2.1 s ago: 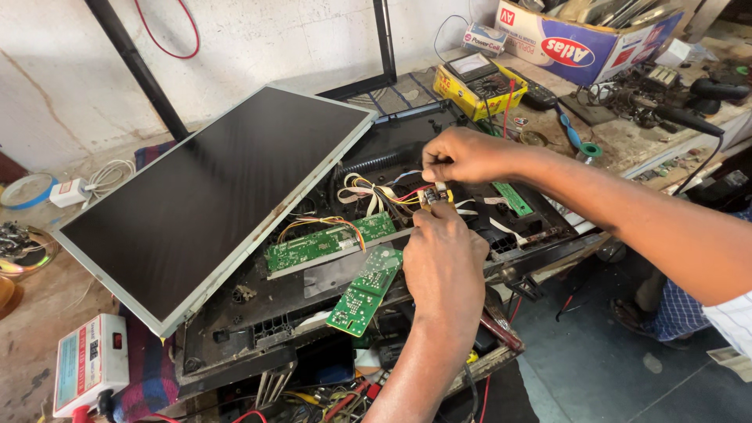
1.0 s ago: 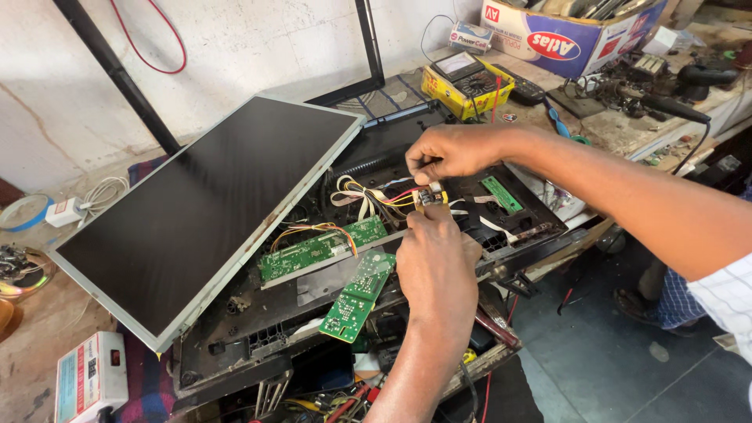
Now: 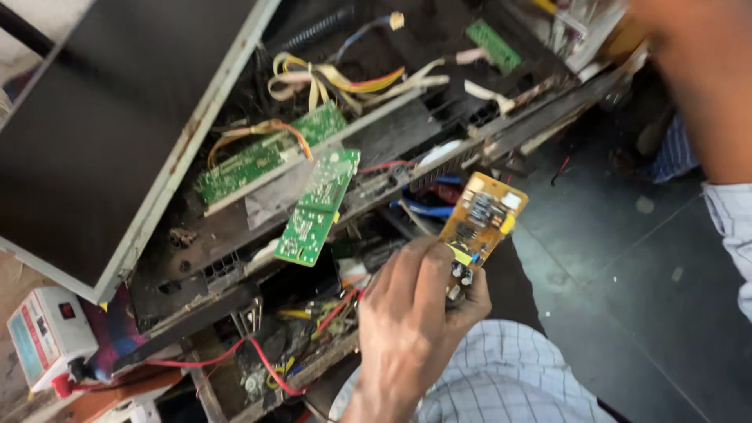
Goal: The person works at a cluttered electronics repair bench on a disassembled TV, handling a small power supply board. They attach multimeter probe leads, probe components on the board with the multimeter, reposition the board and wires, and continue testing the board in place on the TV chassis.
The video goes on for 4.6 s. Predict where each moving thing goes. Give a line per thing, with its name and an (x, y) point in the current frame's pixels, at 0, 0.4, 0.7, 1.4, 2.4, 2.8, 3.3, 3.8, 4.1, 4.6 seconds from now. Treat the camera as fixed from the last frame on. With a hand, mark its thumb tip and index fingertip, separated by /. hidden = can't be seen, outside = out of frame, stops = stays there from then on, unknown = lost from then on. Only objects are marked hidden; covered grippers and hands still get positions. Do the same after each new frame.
small yellow-brown power supply board: (476, 229) (436, 258) (426, 266) (438, 258) (437, 240) stops
left hand: (475, 267)/(447, 247) (434, 297)/(435, 252) (406, 293)/(429, 264) (443, 286)/(423, 241) (445, 275)/(420, 220) (451, 275)/(424, 224) (452, 276)/(427, 223) (453, 276)/(425, 223) (440, 265)/(418, 221) (407, 232)/(431, 264)
right hand: (417, 47)/(413, 39) (585, 124)/(581, 104) (489, 276)/(487, 254) (493, 227)/(466, 220) (495, 219)/(473, 210) (492, 210)/(468, 206) (489, 208)/(467, 208) (488, 209)/(466, 207) (495, 209)/(470, 206) (479, 231)/(481, 223)

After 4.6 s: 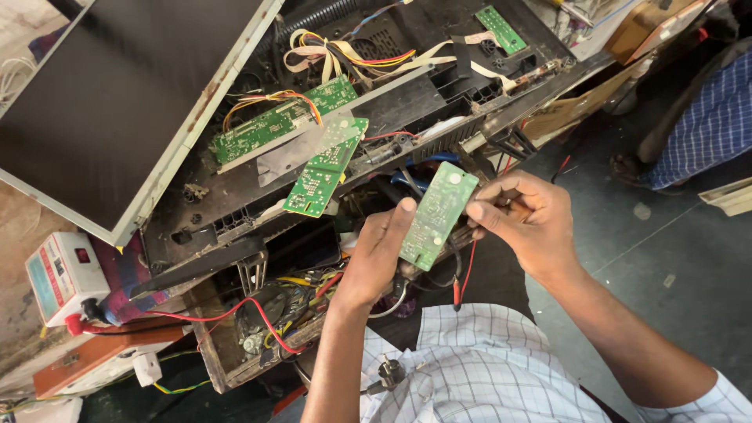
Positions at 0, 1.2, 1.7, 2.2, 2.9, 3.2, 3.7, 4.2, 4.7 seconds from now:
small yellow-brown power supply board: (437, 216) (433, 215) (432, 218) (443, 220) (428, 227) (434, 240) (400, 258) (394, 246) (403, 241)
red multimeter probe: (457, 293) (457, 293) (457, 293) (457, 293) (457, 293) (455, 293) (498, 295) (437, 324) (555, 328)
black-wired multimeter probe with beige handle: hidden hidden hidden hidden hidden hidden (390, 286) (390, 286) (434, 294)
left hand: (407, 205)/(427, 238) (406, 208)/(433, 227) (409, 213)/(435, 221) (449, 245)/(435, 211) (443, 247)/(416, 209) (436, 249)/(417, 211) (393, 229)/(380, 221) (365, 220)/(362, 222) (385, 228)/(383, 220)
right hand: (475, 209)/(477, 202) (459, 217)/(462, 212) (458, 221)/(459, 215) (472, 221)/(462, 209) (516, 232)/(506, 226) (459, 303)/(463, 289) (489, 303)/(488, 294) (444, 340)/(443, 330) (557, 344)/(549, 354)

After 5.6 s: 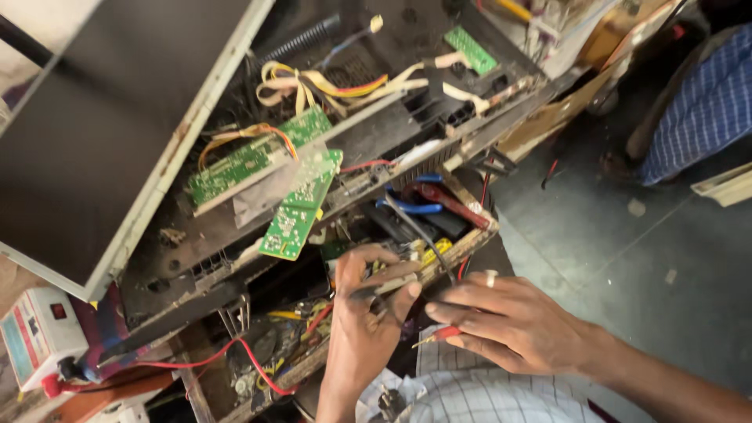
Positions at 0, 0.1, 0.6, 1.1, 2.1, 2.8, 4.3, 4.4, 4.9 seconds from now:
small yellow-brown power supply board: (391, 274) (390, 262) (373, 263) (397, 294) (401, 286) (407, 284) stops
red multimeter probe: (447, 335) (455, 302) (469, 294) (447, 288) (464, 310) (462, 321) (458, 322) stops
black-wired multimeter probe with beige handle: (383, 287) (369, 284) (359, 253) (339, 268) (348, 280) (359, 279) stops
left hand: (416, 287)/(411, 269) (409, 276)/(405, 258) (382, 250)/(386, 243) (375, 266)/(384, 265) (384, 273)/(385, 273) (392, 276)/(386, 288) (390, 278)/(392, 275) stops
right hand: (458, 343)/(435, 310) (465, 316)/(445, 276) (495, 301)/(457, 284) (443, 293)/(431, 277) (435, 308)/(429, 266) (438, 328)/(431, 291) (433, 324)/(426, 290) (433, 321)/(424, 289) (436, 317)/(421, 285)

